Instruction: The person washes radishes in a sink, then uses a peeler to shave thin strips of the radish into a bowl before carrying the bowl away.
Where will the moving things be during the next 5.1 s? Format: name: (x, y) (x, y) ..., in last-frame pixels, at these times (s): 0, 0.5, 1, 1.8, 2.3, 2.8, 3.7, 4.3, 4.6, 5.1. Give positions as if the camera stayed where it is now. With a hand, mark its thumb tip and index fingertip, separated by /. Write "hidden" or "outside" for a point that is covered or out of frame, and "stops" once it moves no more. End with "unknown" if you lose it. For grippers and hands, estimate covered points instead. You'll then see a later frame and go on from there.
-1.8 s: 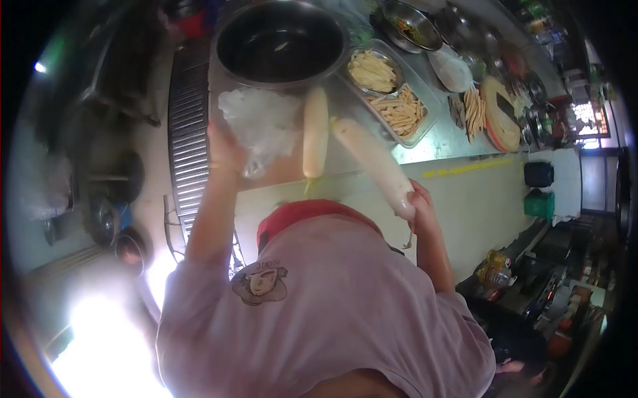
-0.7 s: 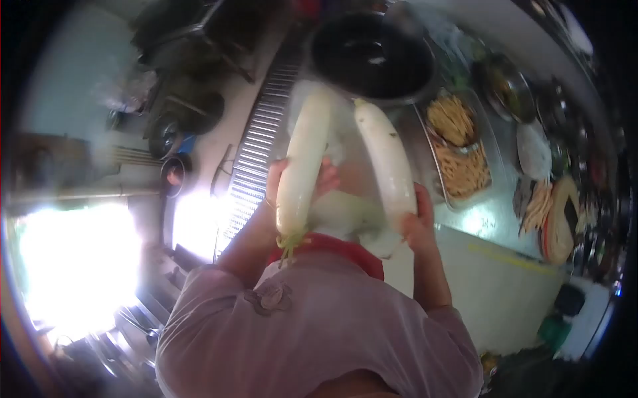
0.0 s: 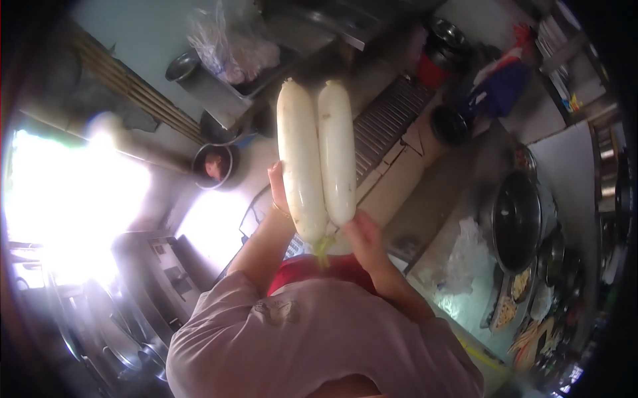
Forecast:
white radish with a thin root tail: (338, 151) (289, 36) outside outside outside outside outside outside outside (250, 59)
thick white radish: (301, 161) (269, 33) outside outside outside outside outside outside (308, 2) (258, 69)
left hand: (271, 158)/(309, 144) (244, 50)/(271, 39) outside outside outside outside outside outside (307, 6)/(304, 7) (263, 63)/(265, 66)
right hand: (343, 225)/(343, 209) (309, 92)/(312, 105) (338, 1)/(340, 2) outside outside outside outside outside (329, 2)/outside (273, 56)/(251, 56)

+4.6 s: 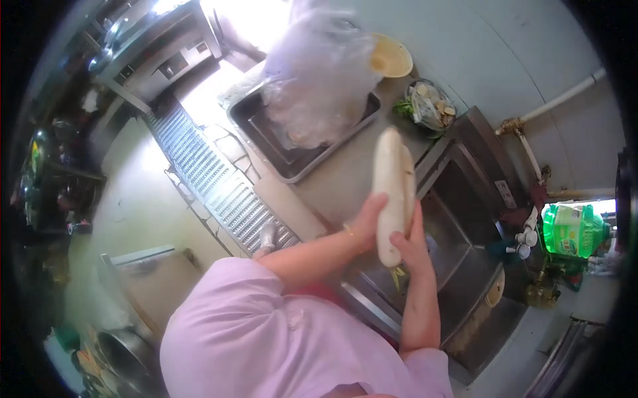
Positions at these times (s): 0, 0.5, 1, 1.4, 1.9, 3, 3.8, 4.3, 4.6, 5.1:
white radish with a thin root tail: (408, 189) (277, 110) (280, 112) hidden hidden hidden (299, 115) stops
thick white radish: (389, 194) (258, 122) (265, 125) (280, 118) hidden hidden (270, 117) stops
orange-handled peeler knife: hidden hidden hidden hidden hidden hidden (377, 219) (393, 174) (427, 137) (401, 76)
left hand: (383, 192)/(401, 190) (275, 128)/(287, 132) (231, 199)/(235, 179) (181, 279)/(175, 265) (135, 357)/(130, 352) (141, 366)/(137, 361) (210, 239)/(215, 219) (355, 134)/(382, 123) (295, 89)/(308, 78) (289, 96)/(304, 76)
right hand: (391, 235)/(414, 194) (292, 140)/(303, 111) (293, 145)/(305, 113) (306, 132)/(315, 111) (72, 330)/(59, 334) unknown

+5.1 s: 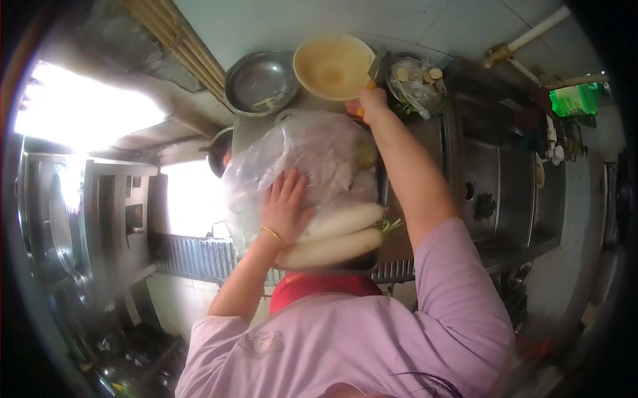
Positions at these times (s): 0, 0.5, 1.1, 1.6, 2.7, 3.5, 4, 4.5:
thick white radish: (331, 249) (342, 246) (337, 242) (342, 236) (409, 219) (415, 206) (434, 210) (445, 225)
orange-handled peeler knife: (374, 78) (473, 195) (447, 220) (468, 231) (453, 235) (453, 212) (445, 207) (487, 196)
pale yellow bowl: (334, 68) (431, 168) (445, 212) stops
left hand: (311, 210)/(302, 176) (310, 258)/(318, 247) (349, 262)/(345, 232) (366, 261)/(353, 229) (418, 264)/(412, 226) (418, 245)/(415, 214) (440, 263)/(448, 222) (458, 231)/(471, 212)
right hand: (356, 85)/(354, 86) (449, 200)/(449, 195) (436, 239)/(432, 239) (463, 251)/(458, 251) (457, 250)/(456, 243) (452, 225)/(452, 222) (448, 229)/(445, 222) (476, 233)/(459, 223)

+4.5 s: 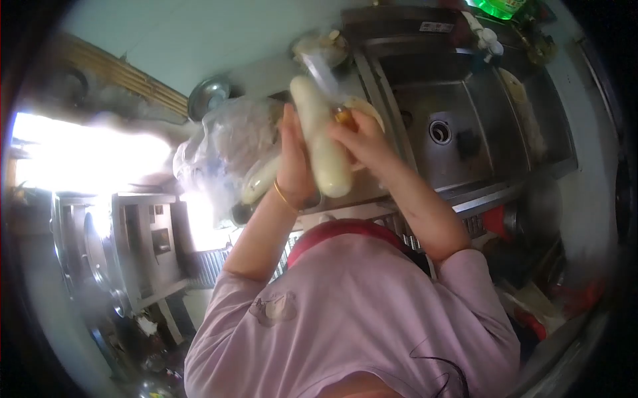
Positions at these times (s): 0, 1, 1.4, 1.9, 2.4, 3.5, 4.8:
thick white radish: (321, 136) (283, 137) (298, 143) (304, 150) (299, 136) (295, 141) (292, 178)
orange-handled peeler knife: (328, 88) (305, 150) (296, 154) (339, 101) (303, 187) (303, 116) (340, 139)
left hand: (282, 121)/(320, 109) (263, 121)/(290, 116) (280, 126)/(309, 123) (293, 136)/(320, 137) (279, 120)/(309, 121) (278, 122)/(310, 126) (289, 195)/(301, 164)
right hand: (330, 123)/(324, 126) (340, 166)/(340, 157) (331, 160)/(331, 149) (346, 104)/(351, 106) (334, 190)/(337, 177) (327, 126)/(334, 123) (350, 149)/(349, 144)

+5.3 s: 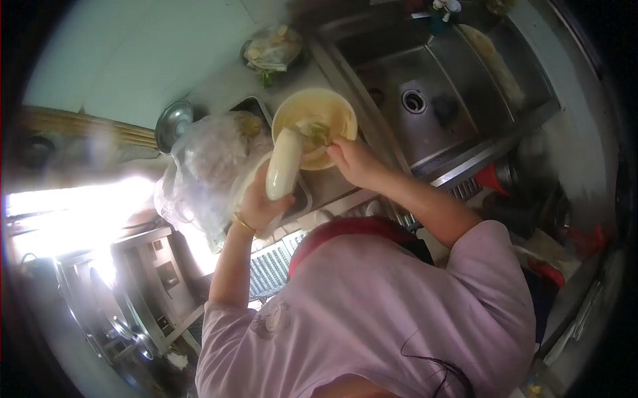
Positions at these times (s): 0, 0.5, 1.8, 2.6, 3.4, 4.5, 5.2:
thick white radish: (284, 163) (294, 161) (281, 158) (268, 147) (267, 143) (270, 138) (268, 150)
orange-handled peeler knife: (315, 136) (313, 131) (315, 89) (269, 152) (281, 194) (283, 190) (308, 130)
left hand: (289, 200)/(277, 162) (294, 195)/(278, 157) (250, 126)/(285, 123) (241, 129)/(272, 123) (242, 130)/(273, 122) (246, 127)/(277, 120) (244, 135)/(271, 127)
right hand: (328, 148)/(330, 147) (327, 141)/(329, 142) (321, 89)/(326, 88) (302, 153)/(307, 143) (316, 187)/(311, 172) (317, 179)/(311, 166) (316, 123)/(316, 117)

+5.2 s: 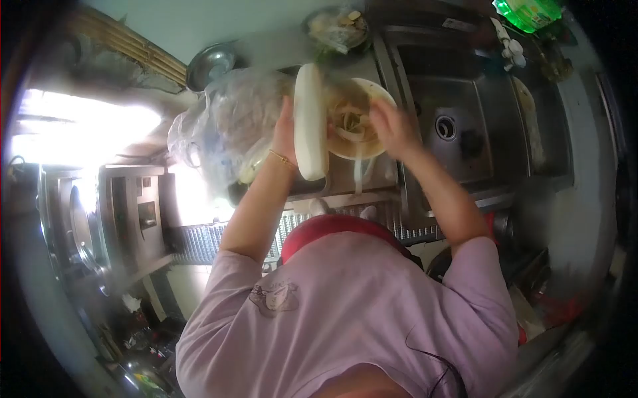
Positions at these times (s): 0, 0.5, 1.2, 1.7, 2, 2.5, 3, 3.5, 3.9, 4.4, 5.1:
thick white radish: (310, 122) (329, 134) (330, 136) (240, 144) (219, 169) (250, 141) (299, 117) (320, 128) (332, 141) (334, 126) (321, 121)
orange-handled peeler knife: (359, 118) (340, 102) (353, 109) (351, 197) (347, 198) (361, 101) (336, 131) (323, 159) (362, 87) (358, 116) (327, 173)
long strips of radish peel: (359, 173) (359, 173) (359, 173) (368, 170) (351, 159) (316, 139) hidden hidden hidden hidden hidden
left hand: (292, 100)/(322, 101) (312, 105)/(342, 115) (311, 115)/(334, 120) (220, 128)/(246, 117) (197, 156)/(223, 139) (216, 125)/(248, 111) (274, 95)/(298, 91) (307, 98)/(335, 104) (323, 110)/(353, 124) (340, 112)/(331, 96) (302, 93)/(332, 104)
right hand: (371, 115)/(371, 109) (366, 117)/(370, 113) (337, 117)/(341, 109) (372, 191)/(367, 178) (371, 193)/(372, 186) (378, 125)/(381, 110) (370, 149)/(368, 139) (358, 165)/(361, 155) (370, 95)/(372, 95) (345, 123)/(349, 114) (367, 180)/(366, 166)

